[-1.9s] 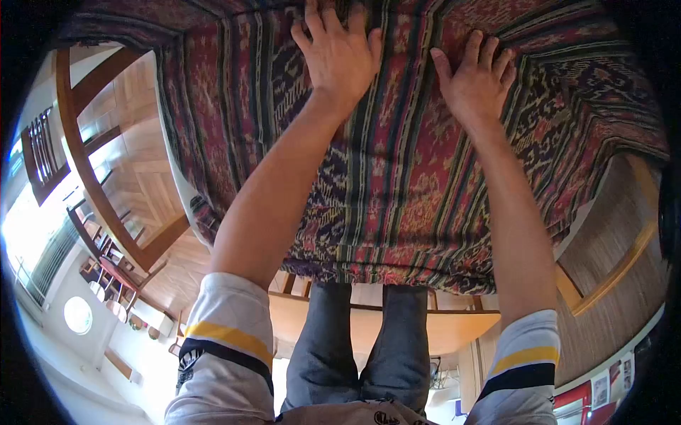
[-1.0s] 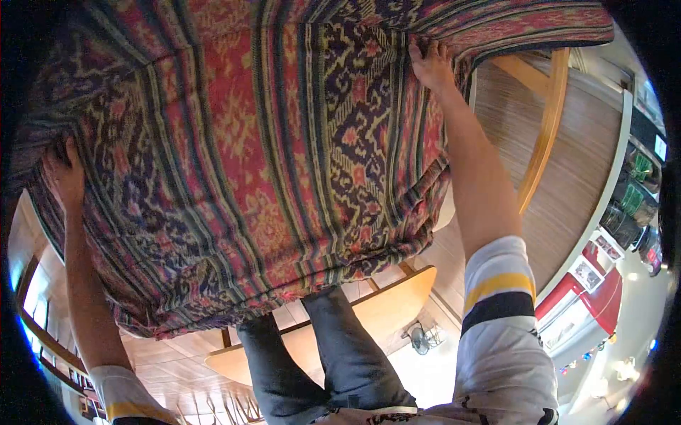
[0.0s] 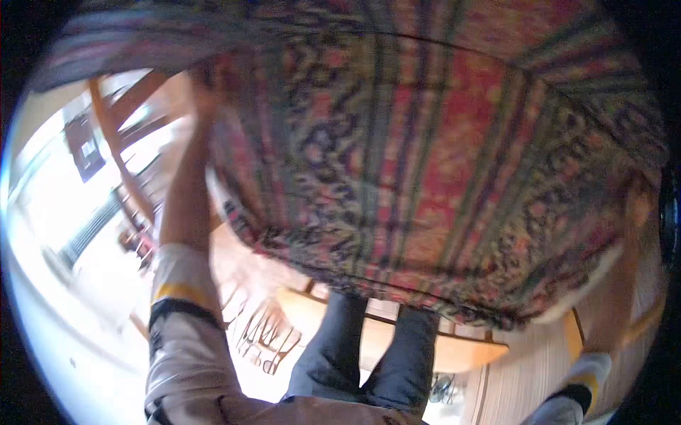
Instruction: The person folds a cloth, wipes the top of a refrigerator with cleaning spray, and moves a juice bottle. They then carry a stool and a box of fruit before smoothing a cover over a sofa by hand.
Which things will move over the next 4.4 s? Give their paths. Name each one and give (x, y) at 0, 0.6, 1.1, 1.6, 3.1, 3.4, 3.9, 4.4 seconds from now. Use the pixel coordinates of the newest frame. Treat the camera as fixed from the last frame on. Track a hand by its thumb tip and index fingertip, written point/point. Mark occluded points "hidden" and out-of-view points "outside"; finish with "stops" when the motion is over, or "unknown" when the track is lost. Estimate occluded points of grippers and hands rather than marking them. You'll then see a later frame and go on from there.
red and black patterned sofa cover: (436, 143) (445, 177) (441, 162) (432, 157) (429, 175) (423, 169) (417, 169) (449, 137)
left hand: (214, 65)/(200, 53) (216, 73)/(200, 60) (239, 220)/(232, 212) (245, 270)/(246, 267) (270, 252)/(272, 248) (235, 233)/(229, 231) (237, 157)/(222, 143) (273, 62)/(260, 43)
right hand: (631, 170)/(635, 165) (635, 179)/(639, 183) (545, 302)/(550, 298) (517, 340)/(519, 335) (516, 316)/(517, 312) (541, 308)/(545, 307) (574, 231)/(589, 219) (582, 132)/(595, 124)

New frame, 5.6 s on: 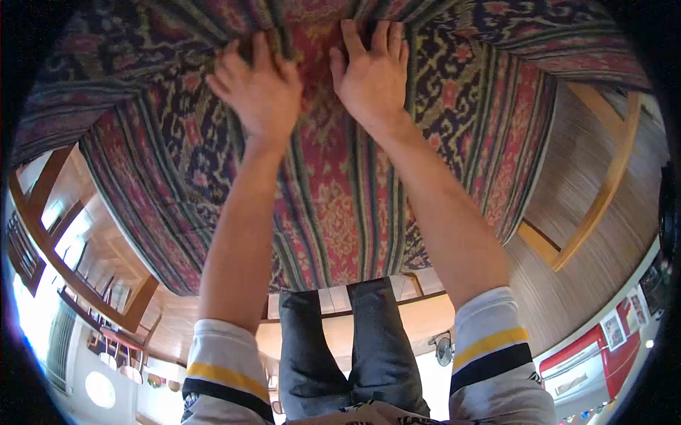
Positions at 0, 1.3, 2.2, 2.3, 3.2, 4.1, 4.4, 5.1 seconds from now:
red and black patterned sofa cover: (325, 117) outside outside (271, 1) (318, 61) (322, 63) (320, 68) (361, 156)
left hand: (282, 55)/(259, 30) (105, 76)/(76, 96) (112, 84)/(74, 102) (111, 79)/(71, 99) (232, 17)/outside (146, 61)/(120, 57) (132, 86)/(111, 67) (173, 264)/(155, 259)
right hand: (334, 51)/(354, 18) (524, 50)/(536, 45) (528, 41)/(539, 32) (529, 44)/(540, 36) outside (410, 13)/outside (461, 22)/(491, 7) (505, 223)/(514, 214)

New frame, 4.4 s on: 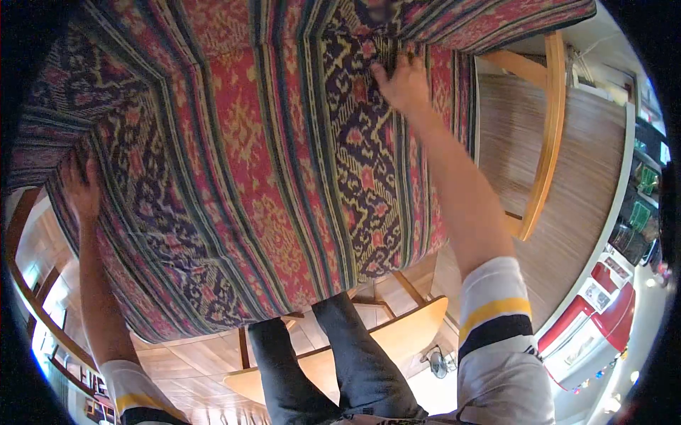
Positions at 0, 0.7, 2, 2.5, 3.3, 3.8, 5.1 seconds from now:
red and black patterned sofa cover: (250, 133) (269, 196) (223, 106) stops
light wooden coffee table: (335, 361) (335, 361) (335, 361) (335, 361) (335, 361) (335, 361) (325, 389)
left hand: (95, 164)/(76, 146) (152, 325)/(136, 322) (267, 420)/(265, 419) outside/(249, 422) outside/(254, 423) (217, 412)/(215, 410) (232, 383)/(227, 373)
right hand: (363, 67)/(394, 41) (452, 235)/(459, 224) (373, 294)/(371, 289) outside (76, 375)/(73, 369) (121, 424)/(117, 421) (288, 400)/(290, 394)

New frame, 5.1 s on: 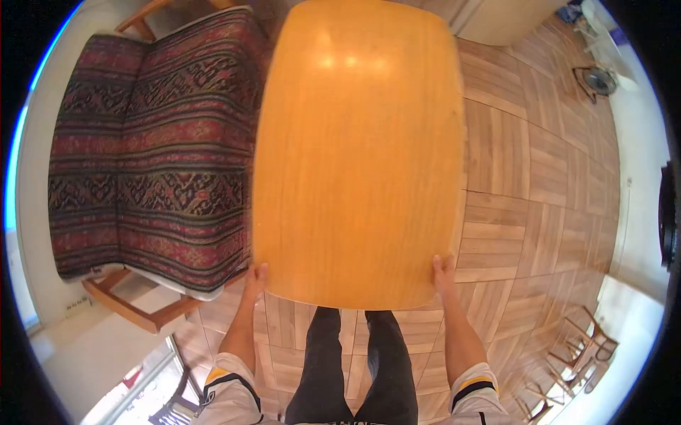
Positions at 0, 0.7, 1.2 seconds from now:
light wooden coffee table: (360, 154) (393, 185) (393, 185)
left hand: (266, 264)/(264, 262) (320, 301)/(313, 295) (383, 387)/(375, 381)
right hand: (436, 255)/(442, 249) (422, 395)/(424, 387) outside

